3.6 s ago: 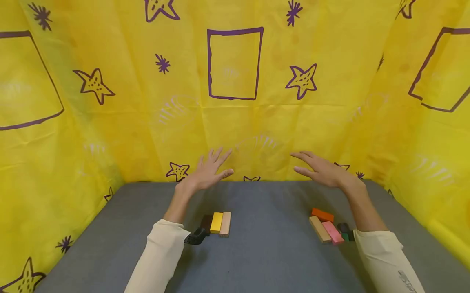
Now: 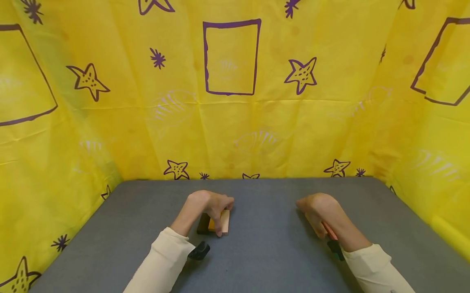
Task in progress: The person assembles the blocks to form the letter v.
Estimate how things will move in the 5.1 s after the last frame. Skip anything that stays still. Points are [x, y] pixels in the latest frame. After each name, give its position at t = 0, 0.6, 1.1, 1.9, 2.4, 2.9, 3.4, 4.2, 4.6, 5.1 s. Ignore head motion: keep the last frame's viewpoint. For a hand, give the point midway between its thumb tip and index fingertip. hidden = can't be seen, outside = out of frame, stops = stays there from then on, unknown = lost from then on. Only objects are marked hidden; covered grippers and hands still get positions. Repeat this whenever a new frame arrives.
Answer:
light wooden block: [225, 221] [231, 221] [235, 221] [240, 221] [246, 222] [250, 224] [251, 224] [254, 225] [255, 226] [258, 226]
tan wooden block: [318, 227] [318, 227] [313, 226] [306, 224] [298, 223] [294, 223] [291, 223] [287, 225] [286, 226] [283, 227]
left hand: [223, 226] [229, 224] [233, 225] [239, 225] [244, 228] [247, 230] [248, 231] [249, 234] [250, 235] [253, 235]
right hand: [324, 238] [304, 229] unknown

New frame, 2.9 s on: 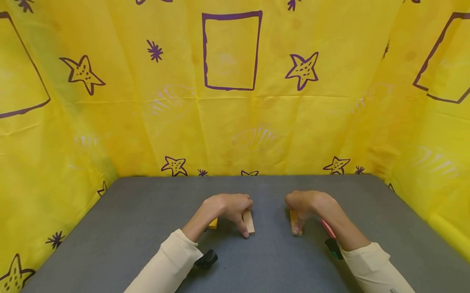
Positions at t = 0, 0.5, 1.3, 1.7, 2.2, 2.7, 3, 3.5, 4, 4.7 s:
light wooden block: [248, 221] [250, 222] [253, 223] [254, 223] [257, 224] [259, 225] stops
tan wooden block: [294, 221] [291, 221] [286, 223] [285, 224] [282, 224] [281, 225] [279, 226] stops
left hand: [245, 227] [247, 229] [247, 231] [248, 232] [252, 233] [253, 233] stops
right hand: [296, 235] [292, 235] [286, 235] [284, 233] [282, 234] [279, 233] [277, 234] stops

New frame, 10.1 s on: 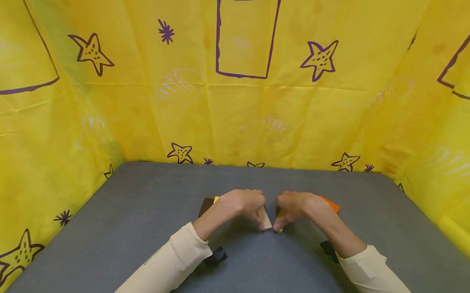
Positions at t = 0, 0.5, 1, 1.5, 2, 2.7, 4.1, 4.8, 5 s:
left hand: [259, 221] [256, 233] [256, 236] stops
right hand: [279, 228] [278, 228] [278, 228] [280, 228] [277, 219] [289, 200] [332, 203] stops

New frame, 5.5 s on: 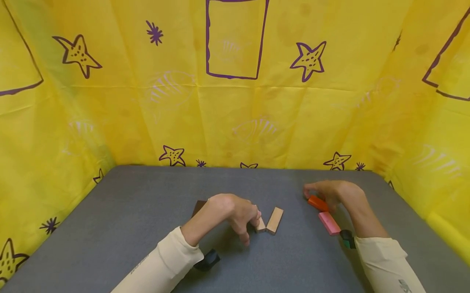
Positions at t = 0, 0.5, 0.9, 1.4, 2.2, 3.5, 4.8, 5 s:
orange block: [319, 203] [319, 203] [324, 206] [324, 206] [326, 206] [315, 196] [284, 196] [283, 197]
right hand: [321, 208] [323, 206] [323, 205] [319, 206] [324, 209] [306, 194] [284, 191] [282, 192]

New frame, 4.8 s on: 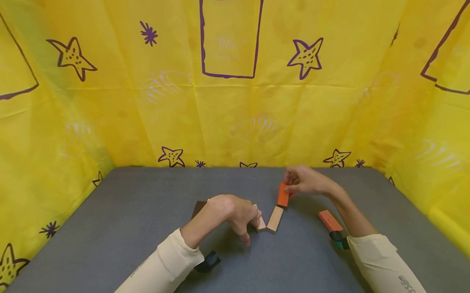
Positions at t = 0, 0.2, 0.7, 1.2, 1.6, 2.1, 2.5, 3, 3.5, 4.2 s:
right hand: [284, 190] [282, 191] [281, 195] [278, 198] stops

